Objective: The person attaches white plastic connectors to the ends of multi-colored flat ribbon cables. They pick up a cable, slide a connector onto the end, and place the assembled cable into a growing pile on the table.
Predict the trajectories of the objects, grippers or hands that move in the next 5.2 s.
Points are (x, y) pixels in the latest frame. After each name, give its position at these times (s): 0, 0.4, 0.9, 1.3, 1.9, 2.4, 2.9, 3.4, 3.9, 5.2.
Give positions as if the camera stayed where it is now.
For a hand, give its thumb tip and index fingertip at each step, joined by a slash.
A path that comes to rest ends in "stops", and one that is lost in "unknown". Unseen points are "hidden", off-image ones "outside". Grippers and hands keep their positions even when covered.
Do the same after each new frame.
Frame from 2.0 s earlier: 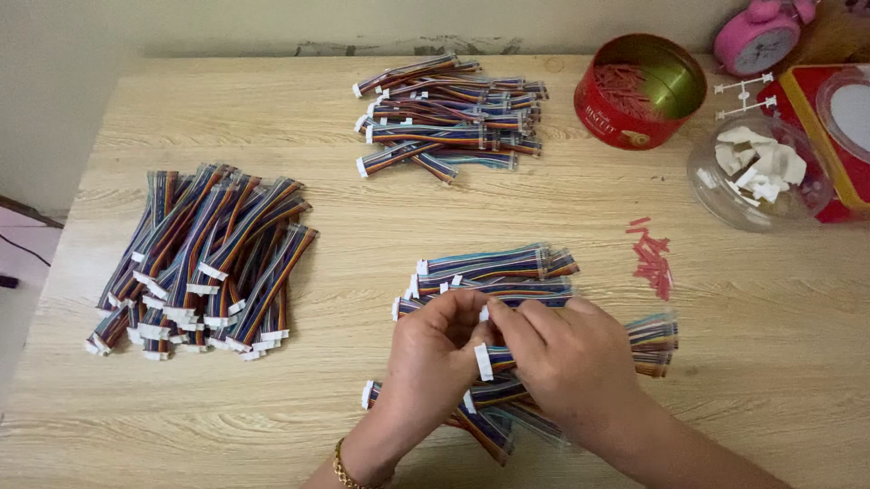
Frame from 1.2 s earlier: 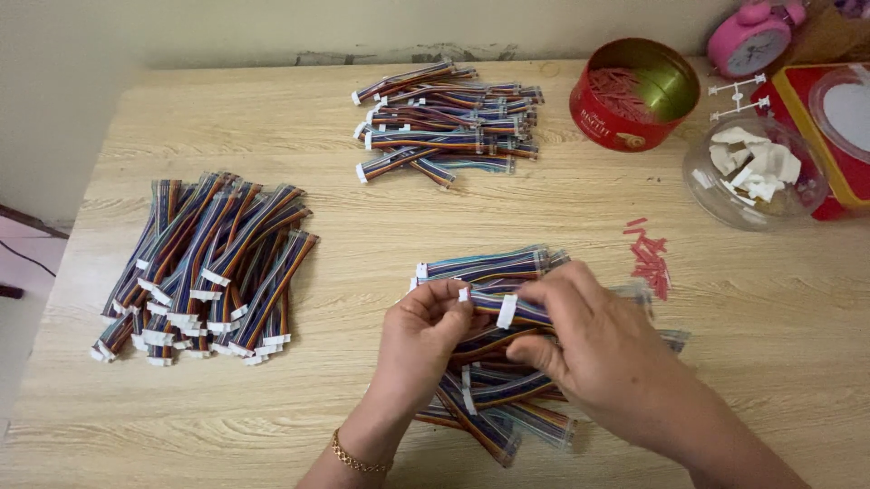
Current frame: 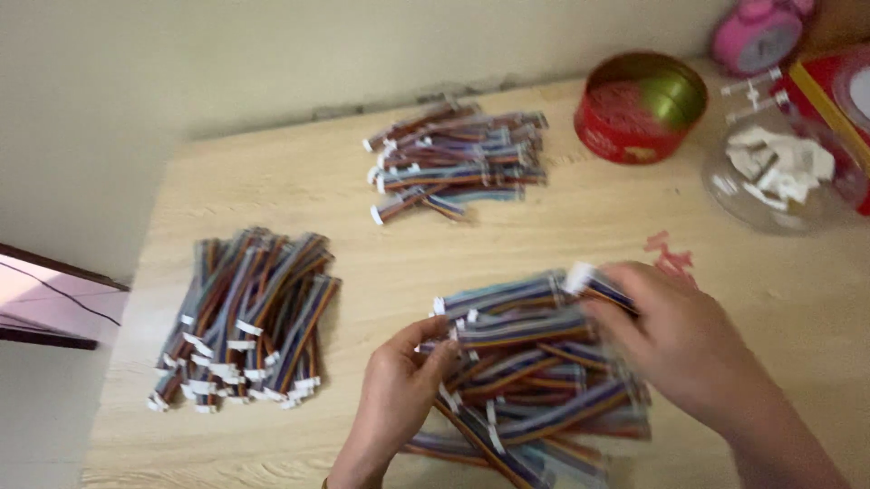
multi-colored ribbon cable with white connector: (523, 330) (508, 318) (508, 318) (508, 318) (508, 318) (508, 318) hidden hidden hidden hidden
multi-colored ribbon cable with white connector: (639, 310) (732, 304) (755, 296) (715, 246) (706, 234) (653, 267) (560, 340) (559, 338) (610, 348) (582, 342)
multi-colored ribbon cable with white connector: (432, 178) (432, 178) (436, 173) (434, 197) (448, 207) (486, 256) (533, 295) (550, 308) (522, 321) (545, 300)
left hand: (451, 345)/(446, 327) (379, 196)/(353, 175) (383, 180)/(374, 168) (378, 203)/(369, 188) (399, 228)/(384, 224) (420, 284)/(425, 267) (459, 307)/(464, 289) (479, 317)/(470, 290) (473, 302)/(462, 281) (487, 322)/(473, 287)
right hand: (582, 307)/(593, 284) (679, 299)/(705, 296) (712, 270)/(720, 266) (667, 226)/(664, 219) (648, 222)/(661, 220) (593, 249)/(592, 226) (496, 349)/(471, 315) (500, 352)/(475, 298) (538, 354)/(534, 319) (524, 360)/(500, 308)

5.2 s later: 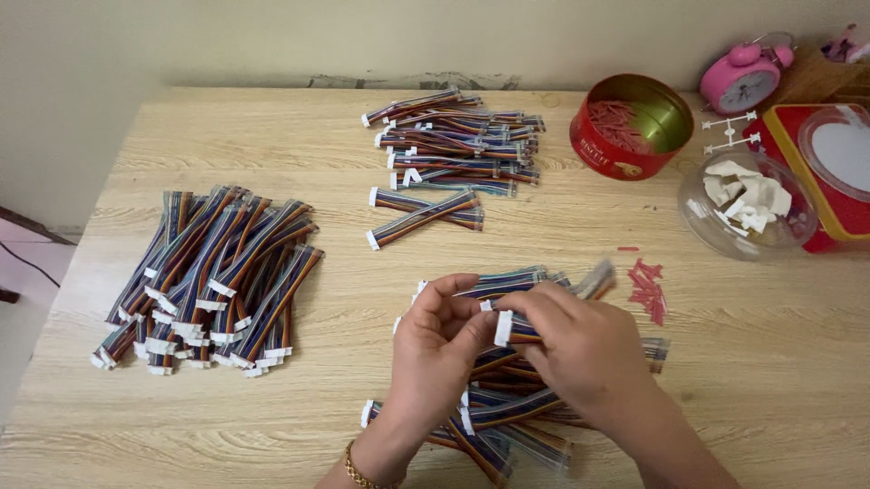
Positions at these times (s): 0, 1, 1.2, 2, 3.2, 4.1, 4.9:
multi-colored ribbon cable with white connector: (582, 342) (580, 344) (575, 346) (572, 354) (584, 361) (571, 346) (580, 355)
multi-colored ribbon cable with white connector: (551, 299) (571, 304) (559, 303) (540, 312) (570, 314) (551, 301) (561, 309)
left hand: (490, 315)/(478, 280) (475, 305)/(469, 283) (482, 311)/(477, 289) (486, 321)/(474, 288) (489, 333)/(482, 284) (474, 313)/(466, 294) (494, 325)/(478, 280)
right hand: (521, 355)/(506, 301) (532, 344)/(512, 292) (535, 343)/(506, 295) (509, 361)/(496, 306) (523, 355)/(503, 318) (515, 350)/(500, 304) (524, 363)/(505, 312)

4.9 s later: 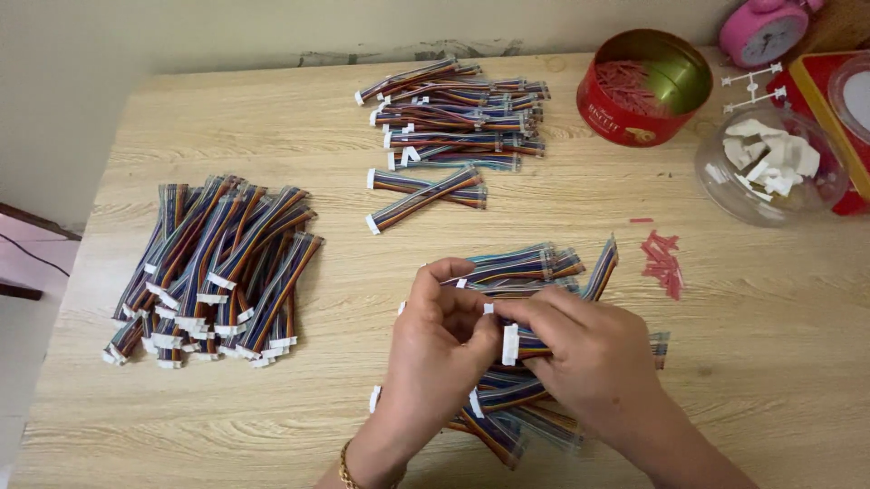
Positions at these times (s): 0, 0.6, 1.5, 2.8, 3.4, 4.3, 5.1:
multi-colored ribbon cable with white connector: (585, 348) (567, 342) (570, 337) (572, 317) (595, 310) (705, 318) (680, 329)
multi-colored ribbon cable with white connector: (564, 299) (551, 297) (554, 294) (536, 279) (533, 280) (465, 261) (465, 261)
left hand: (493, 318)/(474, 271) (488, 307)/(479, 284) (490, 301)/(479, 281) (473, 286)/(488, 278) (477, 302)/(489, 291) (400, 320)/(393, 275) (427, 325)/(426, 305)
right hand: (526, 356)/(503, 306) (517, 346)/(500, 305) (514, 336)/(496, 287) (512, 326)/(489, 267) (502, 313)/(533, 312) (632, 305)/(641, 273) (641, 317)/(637, 310)

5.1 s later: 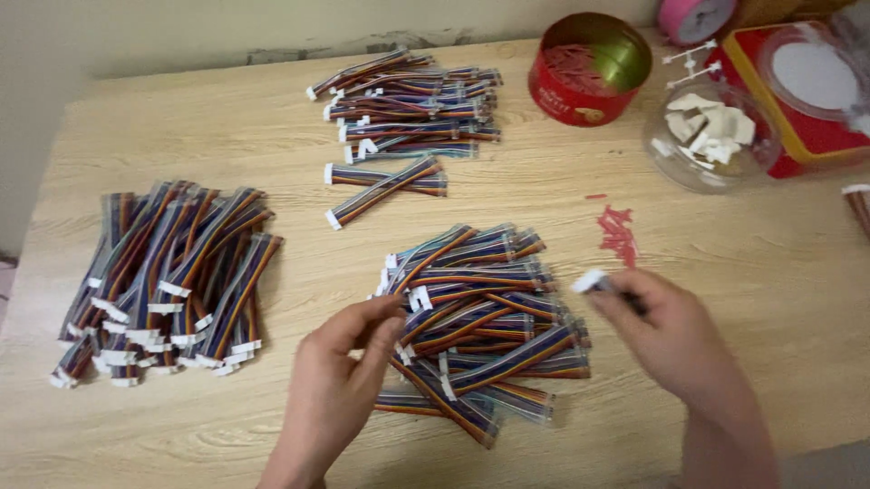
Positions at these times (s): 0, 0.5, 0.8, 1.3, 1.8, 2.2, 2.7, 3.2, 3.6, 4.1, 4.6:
multi-colored ribbon cable with white connector: (639, 306) (534, 321) (463, 310) (463, 293) (475, 278) (486, 268) (507, 276) (511, 293) (514, 298) (526, 298) (522, 291)
left hand: (393, 322)/(392, 302) (461, 301)/(471, 306) (372, 307)/(384, 309) (385, 313)/(395, 311) (390, 286)/(403, 288) (398, 287)/(412, 289) (424, 296)/(435, 293) (432, 306)/(442, 311) (436, 307)/(448, 300) (441, 309)/(444, 314) (436, 304)/(442, 296)
right hand: (602, 297)/(599, 291) (495, 325)/(508, 315) (623, 211)/(629, 211) (587, 196)/(597, 196) (550, 249)/(537, 246) (466, 328)/(448, 302) (443, 312)/(430, 274) (443, 328)/(438, 291) (451, 323)/(441, 287) (455, 339)/(446, 298) (456, 329)/(441, 289)

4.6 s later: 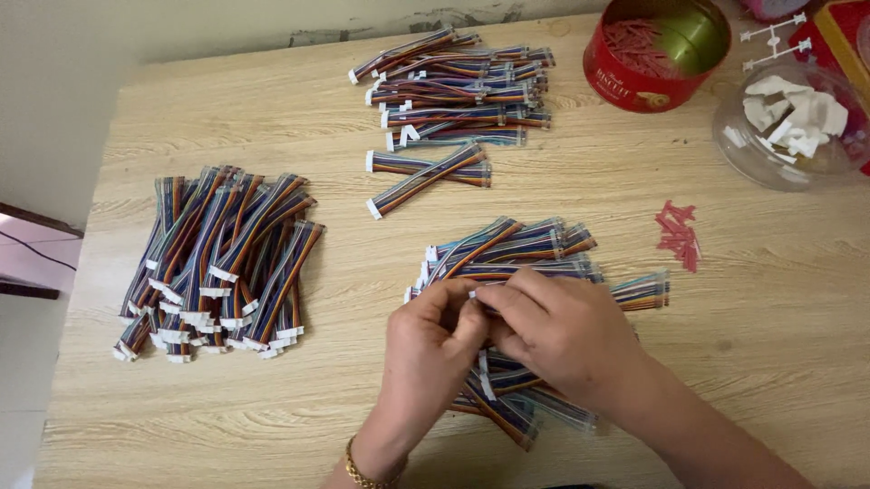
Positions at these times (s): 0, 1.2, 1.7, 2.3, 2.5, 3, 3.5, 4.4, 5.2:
multi-colored ribbon cable with white connector: (571, 295) (555, 300) (559, 301) (575, 303) (575, 304) (565, 301) (563, 302) (561, 301) (555, 303)
left hand: (475, 303)/(482, 294) (476, 300)/(479, 281) (479, 295)/(485, 273) (483, 318)/(492, 286) (483, 316)/(492, 293) (483, 302)/(492, 284) (482, 299)/(487, 278) (472, 305)/(486, 285) (474, 310)/(486, 290)
right hand: (496, 332)/(483, 291) (492, 332)/(480, 289) (496, 328)/(483, 279) (499, 336)/(487, 292) (503, 340)/(486, 294) (496, 327)/(484, 284) (498, 326)/(486, 282) (489, 317)/(494, 294) (494, 318)/(498, 302)

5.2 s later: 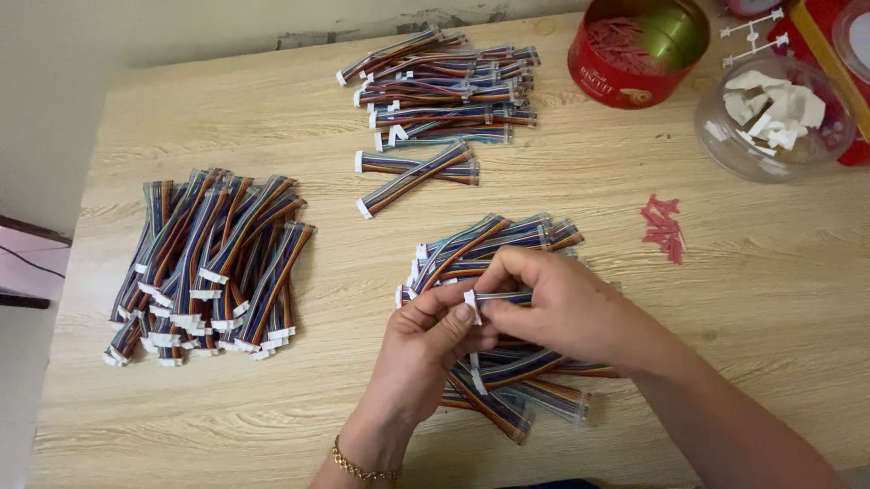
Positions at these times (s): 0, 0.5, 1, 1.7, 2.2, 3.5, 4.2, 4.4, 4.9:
multi-colored ribbon cable with white connector: (544, 299) (520, 291) hidden hidden hidden hidden hidden hidden hidden
multi-colored ribbon cable with white connector: (413, 178) (413, 178) (413, 178) (422, 170) (468, 217) (511, 242) (503, 225) (518, 243) (539, 240)
left hand: (465, 309)/(477, 288) (446, 301)/(446, 275) (477, 263)/(435, 214) (381, 202)/(363, 189) (374, 255)/(375, 232) (452, 276)/(464, 253) (453, 275)/(453, 251) (448, 269)/(448, 255) (455, 274)/(460, 261)
right hand: (484, 315)/(488, 300) (508, 284)/(513, 270) (493, 257)/(500, 218) (634, 281)/(638, 252) (688, 208)/(694, 200) (505, 286)/(507, 276) (482, 308)/(467, 283) (486, 319)/(467, 292) (496, 311)/(490, 294)

